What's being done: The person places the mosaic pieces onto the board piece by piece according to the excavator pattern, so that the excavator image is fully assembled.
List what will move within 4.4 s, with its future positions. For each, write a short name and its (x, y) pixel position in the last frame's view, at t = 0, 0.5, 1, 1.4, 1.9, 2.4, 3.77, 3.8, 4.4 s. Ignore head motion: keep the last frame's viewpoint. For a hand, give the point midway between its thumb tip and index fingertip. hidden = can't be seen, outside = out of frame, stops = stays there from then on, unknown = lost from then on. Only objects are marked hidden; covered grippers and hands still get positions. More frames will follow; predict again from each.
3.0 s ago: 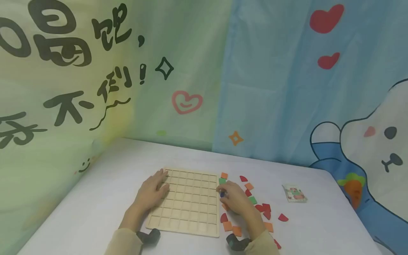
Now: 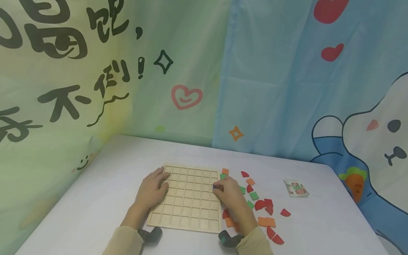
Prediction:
orange square mosaic tile: (251, 182) (251, 182) (251, 182) (251, 182) (251, 182) (250, 182) (218, 190) (217, 192) (214, 196)
right hand: (218, 186) (219, 186) (219, 186) (227, 181) (253, 179) (256, 180) (223, 187) (222, 188) (220, 192)

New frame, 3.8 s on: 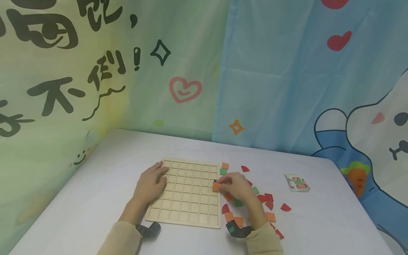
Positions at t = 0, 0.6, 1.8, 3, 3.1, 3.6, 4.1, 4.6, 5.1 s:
green square mosaic tile: hidden hidden (241, 184) (240, 183) (239, 183) (210, 184) (205, 183) stops
right hand: (222, 183) (219, 187) (246, 182) (243, 182) (242, 181) (215, 181) (211, 178) stops

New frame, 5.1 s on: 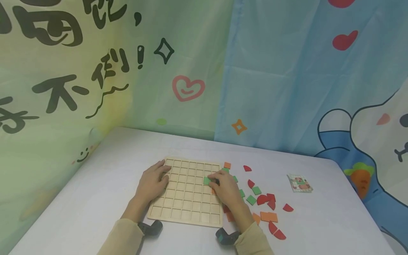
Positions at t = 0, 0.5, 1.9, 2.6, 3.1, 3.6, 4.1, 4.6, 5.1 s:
green square mosaic tile: (234, 178) (234, 178) (234, 180) (232, 180) (215, 181) (207, 189) stops
right hand: (213, 178) (213, 179) (239, 179) (238, 178) (223, 179) (213, 185) (213, 186) (218, 183) (243, 188)

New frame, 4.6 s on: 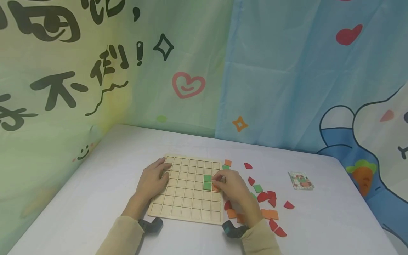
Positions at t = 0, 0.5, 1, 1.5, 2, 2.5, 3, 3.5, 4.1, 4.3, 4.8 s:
green square mosaic tile: (240, 191) (240, 191) (239, 190) (239, 188) (237, 185) (211, 177) (199, 184) stops
right hand: (218, 181) (244, 185) (239, 188) (239, 186) (238, 183) (217, 174) (204, 181) (204, 181) (220, 170) (229, 169) (234, 171)

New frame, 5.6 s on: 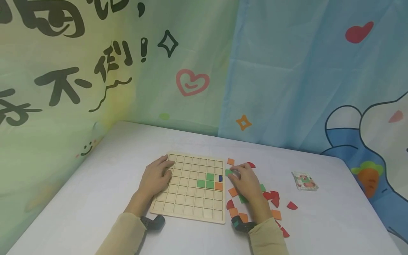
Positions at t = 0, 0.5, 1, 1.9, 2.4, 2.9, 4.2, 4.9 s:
green square mosaic tile: (229, 173) (229, 173) (224, 169) (192, 182) stops
green square mosaic tile: (244, 199) (244, 199) (244, 199) (244, 199) (244, 199) (244, 199) (246, 190) (238, 182)
right hand: (234, 171) (234, 172) (229, 166) (199, 179) (199, 179) (200, 179) (248, 187) (241, 181)

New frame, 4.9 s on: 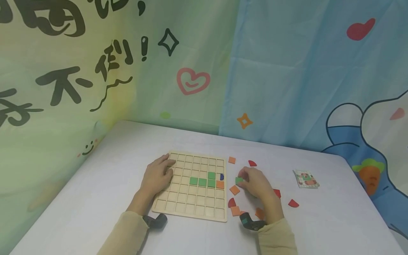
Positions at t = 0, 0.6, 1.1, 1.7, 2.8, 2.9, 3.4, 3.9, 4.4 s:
green square mosaic tile: (239, 181) (235, 176) (209, 171) (195, 172) stops
right hand: (242, 180) (240, 174) (216, 169) (203, 171) (202, 170) (202, 170) (200, 172) (210, 168) (250, 164)

